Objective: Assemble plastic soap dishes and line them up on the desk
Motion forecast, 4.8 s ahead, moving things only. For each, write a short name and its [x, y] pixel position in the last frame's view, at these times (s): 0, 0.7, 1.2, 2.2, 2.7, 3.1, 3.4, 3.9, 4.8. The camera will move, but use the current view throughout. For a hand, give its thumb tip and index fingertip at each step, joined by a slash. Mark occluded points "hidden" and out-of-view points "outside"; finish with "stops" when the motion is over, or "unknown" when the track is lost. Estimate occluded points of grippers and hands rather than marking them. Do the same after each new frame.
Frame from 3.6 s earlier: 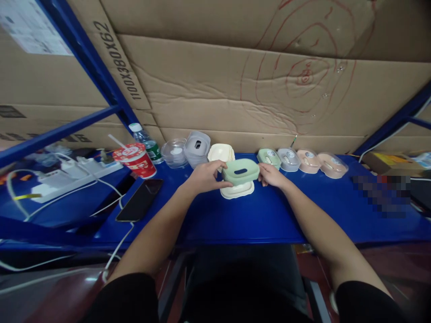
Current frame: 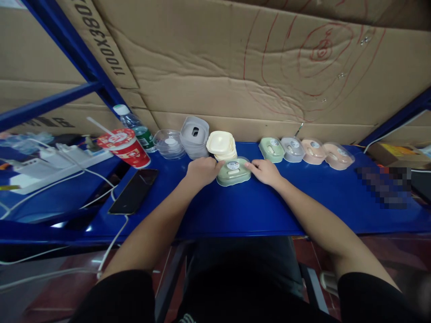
green soap dish tray: [234, 174] [250, 173] [257, 149] stops
clear plastic lid: [234, 169] [247, 169] [253, 145] stops
cream soap dish base: [220, 143] [220, 143] [221, 143] [241, 180] [241, 182] [242, 182] stops
gray soap dish tray: [195, 132] [195, 132] [195, 132] [195, 132] [196, 132] [196, 128] [200, 115] [241, 155] [241, 178]
left hand: [223, 161]/[214, 171] [240, 173]/[231, 183] [228, 163]/[222, 146] [228, 171]/[219, 178] [199, 147]/[192, 139] [198, 147]/[190, 140] [200, 141]/[189, 135] [222, 152]/[217, 163] [228, 168]/[220, 173]
right hand: [244, 163]/[254, 174] [243, 185]/[248, 166] [252, 167]/[252, 159] [246, 176]/[261, 180] [247, 176]/[259, 180] [248, 176]/[259, 180] [247, 175]/[257, 178] [264, 152]/[259, 154] [248, 169]/[257, 175]

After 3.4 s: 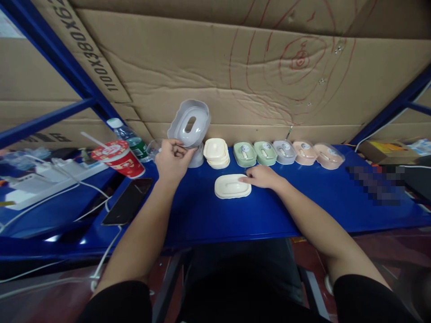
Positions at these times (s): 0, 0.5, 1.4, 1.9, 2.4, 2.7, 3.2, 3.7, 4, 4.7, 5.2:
gray soap dish tray: [190, 124] [231, 160] [234, 183] [235, 178] [233, 182] [233, 182] [233, 182] [232, 182] [232, 184] [232, 182] [229, 182]
clear plastic lid: [155, 148] [155, 148] [155, 148] [155, 148] [155, 148] [159, 151] [164, 154] [213, 149] [228, 172] [230, 178] [227, 178]
left hand: [191, 149]/[180, 144] [213, 158]/[209, 170] [221, 173]/[214, 179] [226, 176]/[222, 167] [221, 172]/[219, 171] [173, 144]/[172, 142] [169, 154]/[160, 153] [197, 148]/[201, 152] [219, 156]/[222, 165] [223, 169]/[217, 177] [224, 168]/[220, 175]
right hand: [240, 180]/[250, 182] [253, 156]/[250, 159] [241, 174]/[250, 179] [242, 169]/[244, 172] [240, 173]/[244, 178] [240, 173]/[243, 177] [239, 174]/[242, 176] [238, 174]/[240, 161] [238, 188]/[239, 151] [236, 195]/[232, 165] [233, 190]/[225, 170]

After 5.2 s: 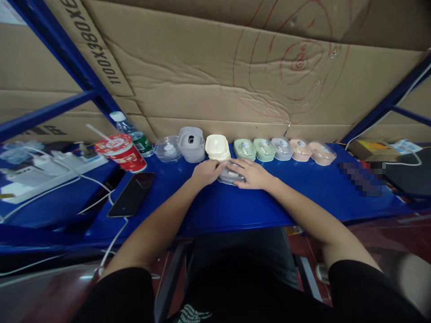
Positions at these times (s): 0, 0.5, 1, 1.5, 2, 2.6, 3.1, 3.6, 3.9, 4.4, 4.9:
gray soap dish tray: [230, 176] [238, 174] [298, 171] [326, 171] [329, 176] stops
clear plastic lid: [230, 171] [239, 171] [298, 168] [325, 168] [330, 173] stops
cream soap dish base: [217, 145] [217, 145] [217, 145] [217, 145] [217, 146] [217, 146] [233, 156] [234, 179] stops
gray soap dish tray: [191, 140] [191, 140] [191, 140] [191, 140] [191, 140] [191, 140] [191, 140] [191, 140] [192, 140] [190, 136] [222, 142]
left hand: [225, 163]/[221, 170] [235, 170]/[233, 169] [235, 179]/[233, 169] [232, 176]/[231, 168] [215, 156]/[215, 148] [214, 157]/[216, 154] [221, 160]/[219, 149] [222, 165]/[218, 161] [201, 151]/[193, 144] [195, 152]/[186, 143] [210, 153]/[203, 149]
right hand: [234, 183]/[226, 165] [241, 188]/[236, 168] [298, 181]/[300, 165] [319, 170]/[329, 158] [233, 171]/[229, 163] [238, 170]/[235, 165] [244, 163]/[248, 141] [237, 180]/[234, 171] [237, 180]/[235, 171] [238, 180]/[235, 171] [243, 165]/[247, 145]

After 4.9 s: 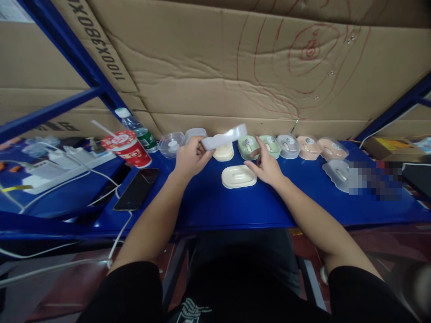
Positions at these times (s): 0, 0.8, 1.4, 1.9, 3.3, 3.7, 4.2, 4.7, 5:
gray soap dish tray: [224, 138] [237, 175] [236, 174] [236, 174] [240, 176] [240, 176] [236, 174] [238, 174] [256, 179]
clear plastic lid: [172, 144] [172, 144] [173, 141] hidden [241, 170] [241, 171] [237, 170] [239, 170] [257, 175]
left hand: [212, 150]/[206, 146] [226, 163]/[216, 172] [179, 152]/[176, 153] unknown
right hand: [245, 163]/[250, 142] [246, 171]/[257, 179] [243, 171]/[256, 176] [245, 164]/[252, 165] [247, 185]/[240, 158] [248, 187]/[239, 160] [246, 174]/[239, 159] [249, 166]/[241, 160] [265, 159]/[255, 157]

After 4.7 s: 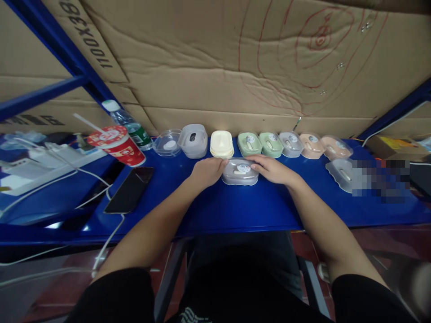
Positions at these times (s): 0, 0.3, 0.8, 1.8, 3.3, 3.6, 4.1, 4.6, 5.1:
gray soap dish tray: [240, 174] [259, 179] [274, 172] [316, 172] stops
clear plastic lid: [240, 170] [260, 175] [274, 169] [317, 169] stops
cream soap dish base: [222, 143] [222, 143] [222, 143] [222, 142] [238, 173] [237, 173] [237, 173] [234, 175] [239, 176]
gray soap dish tray: [193, 139] [193, 139] [193, 139] [193, 139] [193, 139] [194, 133] [193, 140] [224, 147] [237, 168]
left hand: [227, 161]/[221, 167] [241, 180]/[240, 179] [235, 180]/[234, 173] [230, 165]/[229, 151] [238, 180]/[227, 175] [207, 147]/[203, 142] [196, 149]/[187, 142] [210, 142]/[206, 140] [225, 157]/[218, 166]
right hand: [251, 165]/[242, 159] [268, 158]/[257, 155] [240, 188]/[233, 186] [273, 137]/[273, 144] [245, 175]/[254, 177] [246, 175]/[249, 174] [247, 174]/[249, 171] [243, 172]/[250, 153] [247, 161]/[253, 167]

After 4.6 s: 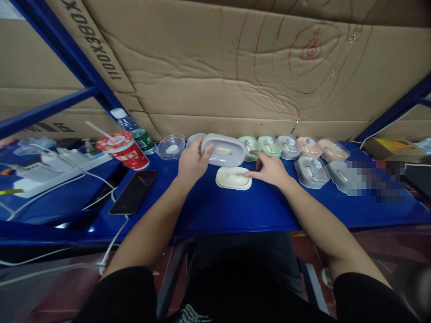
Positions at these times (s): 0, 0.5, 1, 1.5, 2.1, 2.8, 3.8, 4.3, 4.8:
gray soap dish tray: [224, 151] [236, 171] [237, 178] stops
clear plastic lid: [171, 146] [171, 146] [171, 146] [171, 146] [173, 144] [175, 145] [232, 156] [235, 169] [237, 176]
left hand: [210, 147]/[206, 144] [225, 161]/[218, 170] [225, 168]/[221, 169] [228, 172]/[231, 163] [185, 148]/[177, 145] [174, 150]/[171, 146] [217, 145]/[221, 143] [223, 152]/[227, 156] [230, 164]/[231, 164]
right hand: [242, 175]/[248, 156] [246, 164]/[251, 170] [244, 169]/[248, 171] [245, 168]/[248, 170] [245, 170]/[248, 171] [246, 172]/[247, 171] [246, 172]/[248, 145] [246, 185]/[245, 157] [247, 193]/[241, 164]

